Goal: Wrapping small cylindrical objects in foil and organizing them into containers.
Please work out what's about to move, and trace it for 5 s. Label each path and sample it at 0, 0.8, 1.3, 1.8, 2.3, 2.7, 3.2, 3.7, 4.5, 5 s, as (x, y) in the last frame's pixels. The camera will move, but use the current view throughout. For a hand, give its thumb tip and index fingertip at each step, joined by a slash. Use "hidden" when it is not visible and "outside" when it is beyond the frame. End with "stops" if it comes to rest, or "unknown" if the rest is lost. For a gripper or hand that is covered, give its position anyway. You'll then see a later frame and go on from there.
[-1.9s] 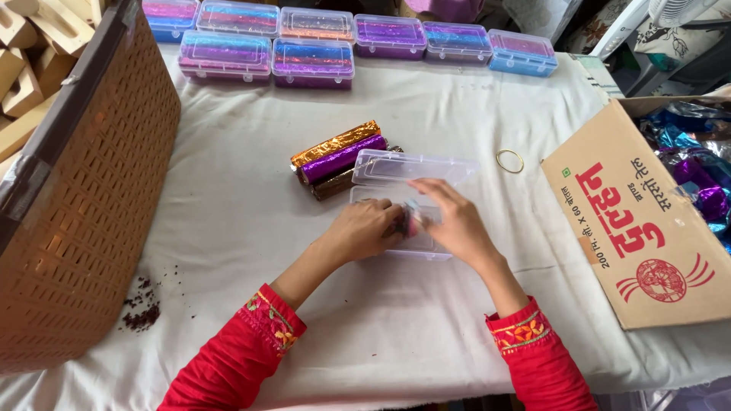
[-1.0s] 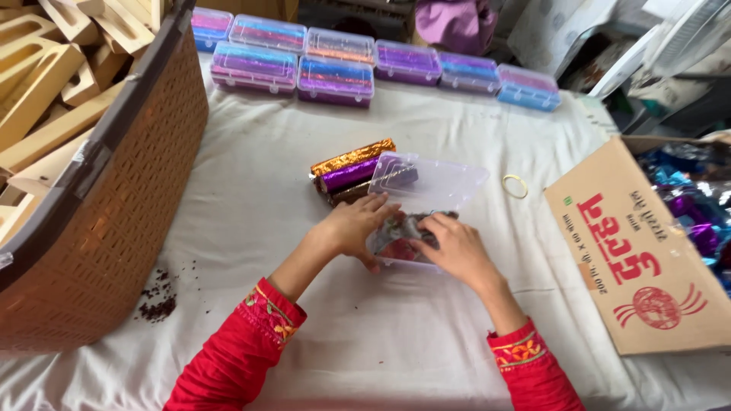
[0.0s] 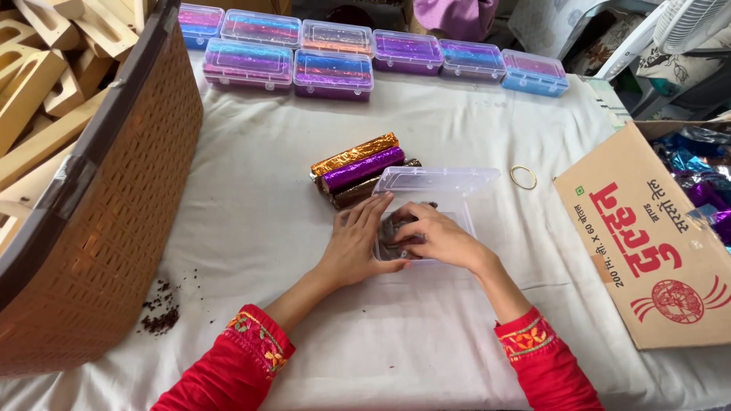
small patterned cloth rag: (400, 233) (421, 225) (398, 225) (396, 238) (409, 226) (398, 234) (432, 234) (407, 221) (392, 237) (415, 222)
right hand: (405, 248)/(397, 241) (429, 223)/(425, 219) (401, 241)/(393, 237) (412, 245)/(406, 245) (408, 224)/(411, 219) (402, 246)/(392, 244) (434, 241)/(428, 247) (422, 229)/(406, 218) (400, 253)/(398, 245) (419, 225)/(420, 220)

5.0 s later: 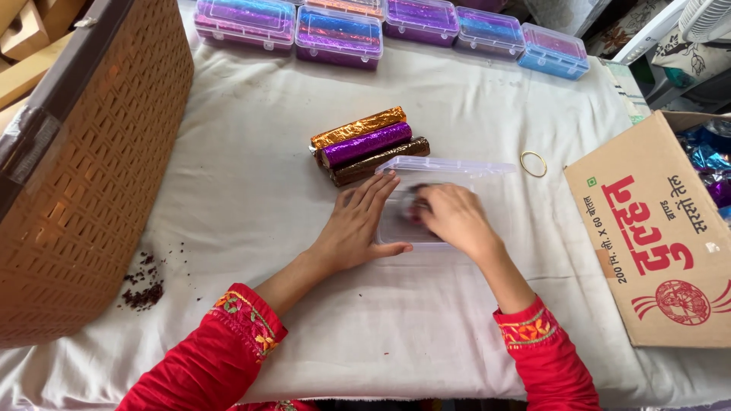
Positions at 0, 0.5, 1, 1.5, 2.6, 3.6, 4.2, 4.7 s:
small patterned cloth rag: (418, 205) (403, 221) (395, 206) (422, 216) (391, 229) (430, 213) (394, 226) (422, 227)
right hand: (422, 209)/(424, 204) (419, 233)/(415, 226) (402, 216)/(392, 207) (426, 216)/(433, 212) (412, 233)/(398, 235) (430, 211)/(445, 203) (399, 230)/(390, 219) (437, 227)/(422, 222)

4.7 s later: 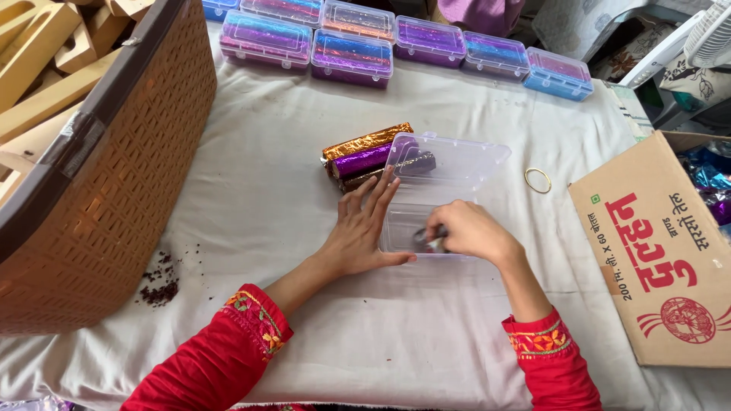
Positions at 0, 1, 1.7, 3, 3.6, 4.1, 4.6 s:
small patterned cloth rag: (429, 237) (425, 233) (414, 214) (407, 219) (410, 233) (431, 214) (400, 231)
right hand: (444, 238)/(430, 233) (426, 246)/(430, 235) (424, 221)/(423, 207) (401, 228)/(404, 219) (422, 243)/(410, 227) (446, 218)/(445, 204) (416, 239)/(405, 239)

